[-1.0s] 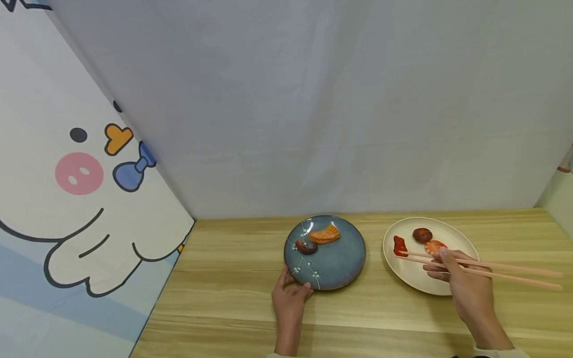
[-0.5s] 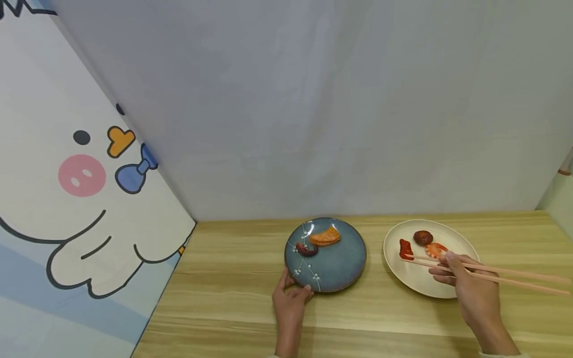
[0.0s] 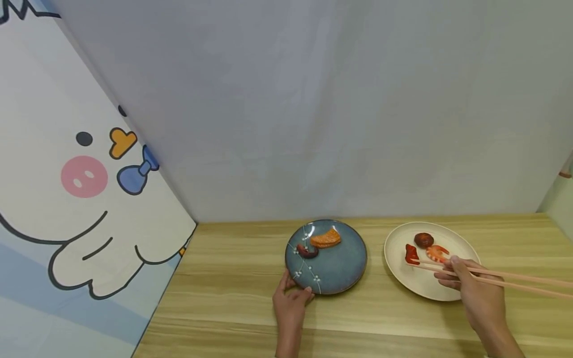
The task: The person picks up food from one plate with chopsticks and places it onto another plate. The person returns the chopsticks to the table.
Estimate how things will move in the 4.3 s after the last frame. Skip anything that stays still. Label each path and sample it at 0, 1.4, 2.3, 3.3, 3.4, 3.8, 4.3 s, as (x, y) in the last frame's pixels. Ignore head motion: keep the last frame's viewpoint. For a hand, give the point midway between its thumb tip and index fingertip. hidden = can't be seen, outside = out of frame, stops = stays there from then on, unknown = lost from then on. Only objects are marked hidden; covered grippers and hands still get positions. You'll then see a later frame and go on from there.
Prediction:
right hand: (435, 251) (436, 254) (441, 254) (446, 253) stops

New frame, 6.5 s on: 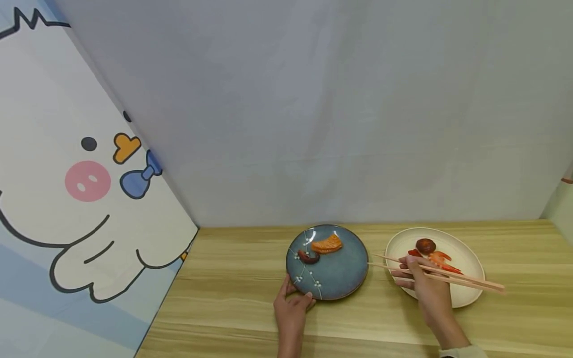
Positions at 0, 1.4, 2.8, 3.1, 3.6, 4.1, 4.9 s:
pair of wooden chopsticks: (432, 272) (408, 262) (389, 252) (388, 252) (385, 249) (381, 247) (376, 246)
right hand: (393, 250) (372, 242) (359, 236) (357, 235) (356, 234) (352, 233) (348, 232)

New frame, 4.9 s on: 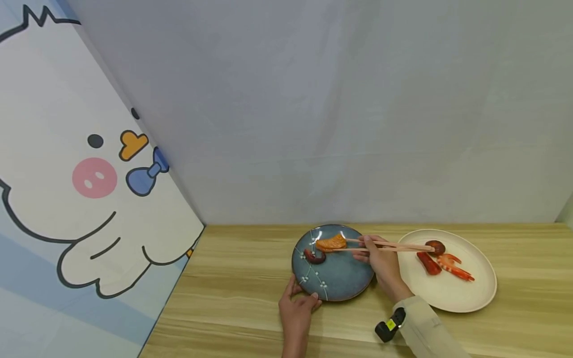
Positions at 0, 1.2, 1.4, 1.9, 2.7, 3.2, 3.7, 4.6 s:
pair of wooden chopsticks: (383, 247) (376, 247) (376, 246) (377, 246) (380, 248) (385, 250) (388, 253) (395, 255)
right hand: (354, 233) (348, 233) (349, 234) (349, 233) (352, 235) (356, 236) (357, 238) (364, 239)

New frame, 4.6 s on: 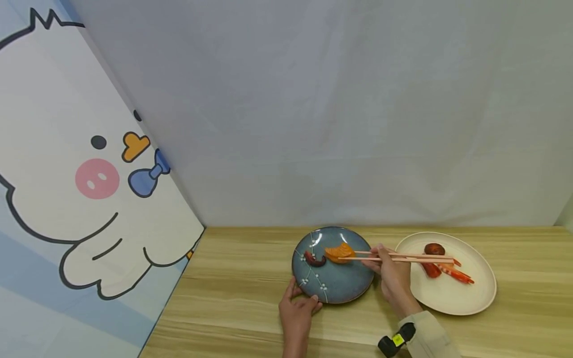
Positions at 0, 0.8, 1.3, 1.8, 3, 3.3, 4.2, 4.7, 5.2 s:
pair of wooden chopsticks: (396, 258) (402, 259) (408, 262) (414, 263) (433, 281) (440, 282) (453, 282) (467, 287) (481, 305)
orange salmon slice: (340, 253) (344, 252) (348, 252) (352, 253) (366, 262) (371, 261) (386, 259) (395, 261) (405, 271)
right hand: (364, 242) (372, 244) (379, 245) (383, 246) (401, 256) (407, 258) (422, 258) (431, 260) (446, 276)

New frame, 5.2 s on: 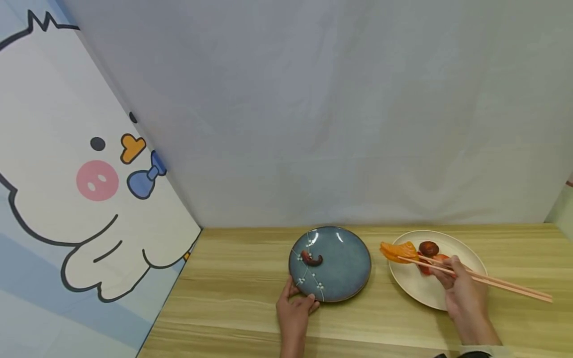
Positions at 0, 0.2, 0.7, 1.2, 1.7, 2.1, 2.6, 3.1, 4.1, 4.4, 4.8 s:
pair of wooden chopsticks: (469, 274) (473, 276) (478, 280) (485, 283) (491, 286) (490, 287) (489, 292) (490, 294) (482, 296) stops
orange salmon slice: (399, 252) (402, 253) (407, 255) (411, 256) (414, 258) (415, 260) (415, 262) (414, 266) stops
right hand: (437, 252) (439, 253) (444, 255) (450, 257) (453, 258) (453, 259) (447, 261) (447, 263) (439, 265) stops

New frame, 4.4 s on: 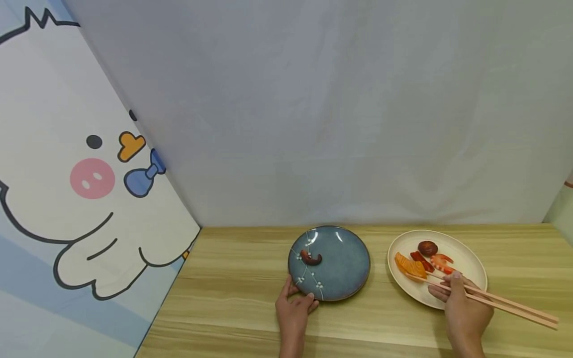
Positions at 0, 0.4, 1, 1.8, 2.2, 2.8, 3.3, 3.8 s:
pair of wooden chopsticks: (477, 294) (476, 295) (473, 294) (468, 294) (465, 293) (465, 293) (466, 292) (472, 291)
right hand: (436, 264) (434, 264) (431, 264) (426, 265) (424, 266) (423, 266) (425, 265) (428, 260)

